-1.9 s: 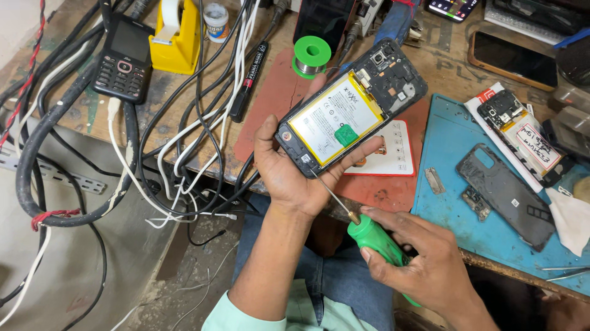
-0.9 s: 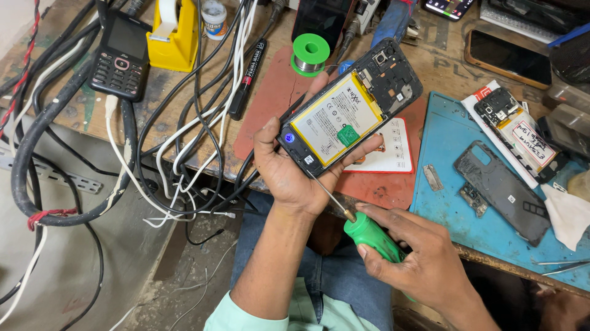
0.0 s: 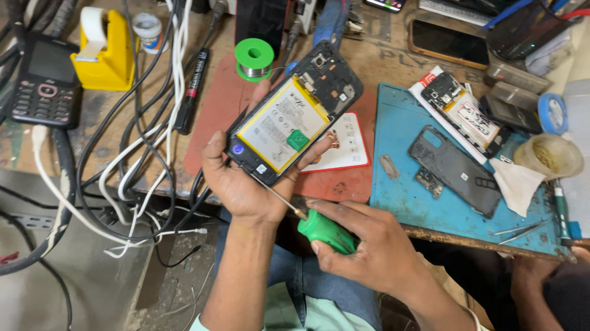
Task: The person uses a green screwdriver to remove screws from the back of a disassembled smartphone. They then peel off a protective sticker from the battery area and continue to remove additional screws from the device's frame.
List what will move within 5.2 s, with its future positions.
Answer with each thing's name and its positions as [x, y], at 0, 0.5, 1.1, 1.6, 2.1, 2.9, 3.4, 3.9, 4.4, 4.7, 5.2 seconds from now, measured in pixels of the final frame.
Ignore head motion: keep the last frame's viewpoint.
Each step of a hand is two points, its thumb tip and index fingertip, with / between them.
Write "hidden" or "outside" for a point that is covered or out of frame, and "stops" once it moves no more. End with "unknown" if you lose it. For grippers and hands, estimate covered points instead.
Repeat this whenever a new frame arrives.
green electric screwdriver: [322, 230] [371, 214] [332, 242] [330, 248] [335, 248] [327, 244] [320, 239] stops
left hand: [213, 132]/[268, 78] [211, 131]/[254, 79] [212, 132]/[265, 83] stops
right hand: [318, 248]/[313, 202] [372, 221]/[376, 176] [325, 258]/[332, 217] [324, 264]/[327, 222] [329, 263]/[331, 222] [321, 257]/[321, 217] [311, 255]/[315, 211] [317, 252]/[317, 210] stops

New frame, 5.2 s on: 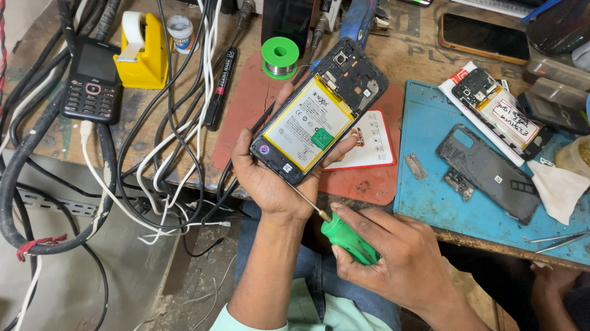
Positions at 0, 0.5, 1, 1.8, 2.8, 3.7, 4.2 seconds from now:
opened smartphone with yellow-edged battery: [319, 111] [320, 112] [305, 115] [314, 117] [319, 124] [315, 118] [320, 120]
green electric screwdriver: [345, 235] [331, 227] [413, 192] [401, 153] stops
small metal razor blade: [415, 166] [415, 166] hidden hidden [449, 153] [342, 177] [295, 176]
left hand: [241, 130]/[290, 84] [241, 132]/[291, 84] [247, 150]/[295, 88] [248, 142]/[310, 103] [254, 147]/[311, 106] [255, 149]/[318, 106] [260, 146]/[307, 100]
right hand: [339, 252]/[339, 204] [325, 243]/[328, 197] [402, 188]/[430, 160] [432, 180]/[434, 158] [451, 165]/[463, 158] [336, 205]/[348, 169] [303, 186]/[305, 164]

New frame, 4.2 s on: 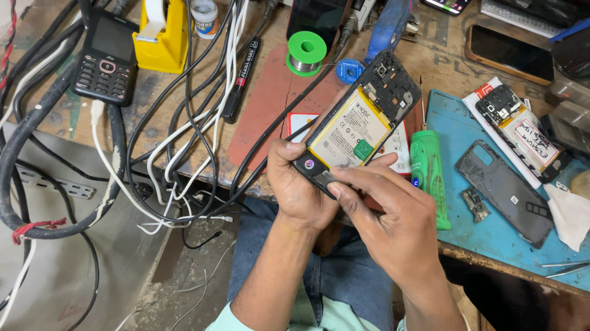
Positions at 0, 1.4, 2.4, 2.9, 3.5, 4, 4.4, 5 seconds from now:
opened smartphone with yellow-edged battery: [358, 123] [349, 119] [353, 121] [353, 122] [371, 139] stops
small metal razor blade: [329, 179] [317, 178] [313, 175] [305, 173] [321, 173] [314, 159] [326, 184] [321, 170]
left hand: [292, 144]/[346, 101] [286, 142]/[355, 109] [288, 146]/[340, 109] [288, 146]/[341, 121] [306, 139]/[345, 137] [306, 140]/[342, 142] [306, 139]/[347, 129] [309, 131]/[355, 120]
right hand: [334, 190]/[339, 167] [327, 187]/[327, 167] [323, 183]/[324, 164] [319, 186]/[314, 165] [331, 176]/[322, 157] [328, 167]/[323, 146] [335, 183]/[324, 164] [336, 178]/[329, 161]

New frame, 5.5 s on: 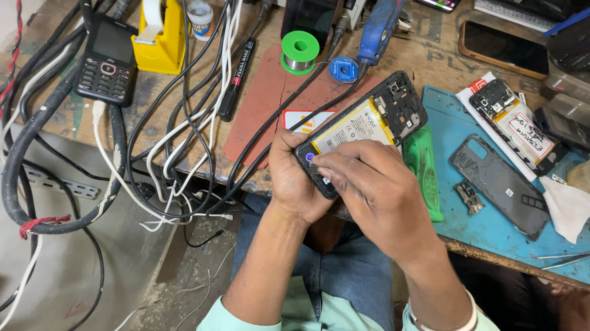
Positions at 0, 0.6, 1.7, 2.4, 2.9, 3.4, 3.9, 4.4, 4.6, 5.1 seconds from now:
opened smartphone with yellow-edged battery: [361, 132] [346, 124] [345, 117] [343, 118] [346, 117] [349, 117] [343, 114] [341, 113] [345, 115] [337, 116]
small metal razor blade: [316, 169] [346, 188] [331, 191] [333, 189] [335, 187] [326, 189] [340, 184] [338, 182] [334, 187] [300, 175]
left hand: [298, 130]/[343, 118] [277, 137]/[349, 108] [277, 142]/[338, 105] [275, 144]/[338, 106] [275, 142]/[338, 105] [276, 145]/[345, 105] [272, 141]/[333, 98] [270, 141]/[333, 100] [266, 141]/[339, 103] [274, 141]/[341, 103]
right hand: [333, 179]/[324, 161] [353, 195]/[356, 180] [334, 197]/[344, 186] [338, 196]/[347, 184] [341, 195]/[350, 183] [332, 201]/[341, 185] [346, 191]/[357, 179] [345, 191]/[353, 178] [338, 194]/[345, 182] [305, 187]/[317, 166]

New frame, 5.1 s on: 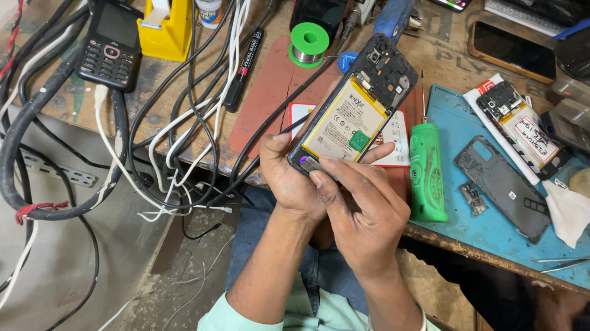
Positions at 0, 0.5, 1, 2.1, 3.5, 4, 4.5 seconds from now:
opened smartphone with yellow-edged battery: [353, 109] [355, 108] [362, 110] [364, 114] [373, 133] stops
small metal razor blade: [313, 167] [306, 164] [318, 166] [311, 169] [327, 156] [332, 149] [326, 150]
left hand: [287, 131]/[358, 96] [288, 136]/[343, 92] [300, 141]/[355, 91] [302, 134]/[356, 92] [320, 127]/[372, 105] [325, 129]/[375, 113] [320, 119]/[356, 118]
right hand: [317, 179]/[331, 159] [310, 177]/[322, 159] [322, 173]/[337, 157] [315, 172]/[323, 158] [333, 167]/[337, 146] [341, 160]/[343, 141] [337, 154]/[335, 138]

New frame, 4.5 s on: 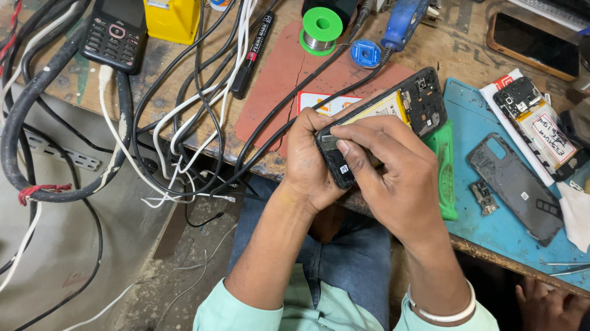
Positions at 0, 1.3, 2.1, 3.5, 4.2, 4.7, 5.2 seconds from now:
opened smartphone with yellow-edged battery: [382, 123] [380, 127] [385, 127] [357, 133] [351, 136] [353, 136] [360, 130]
small metal razor blade: [331, 142] [335, 155] [338, 146] [344, 129] [333, 153] [340, 146] [346, 133]
left hand: [325, 109]/[363, 109] [324, 125]/[374, 110] [328, 119]/[385, 100] [322, 97]/[385, 98] [319, 94]/[387, 100] [322, 103]/[379, 105] [330, 91]/[387, 98]
right hand: [342, 146]/[341, 129] [350, 159]/[341, 144] [351, 153]/[350, 135] [350, 137]/[357, 120] [341, 163]/[347, 145] [348, 150]/[354, 132] [357, 140]/[361, 125]

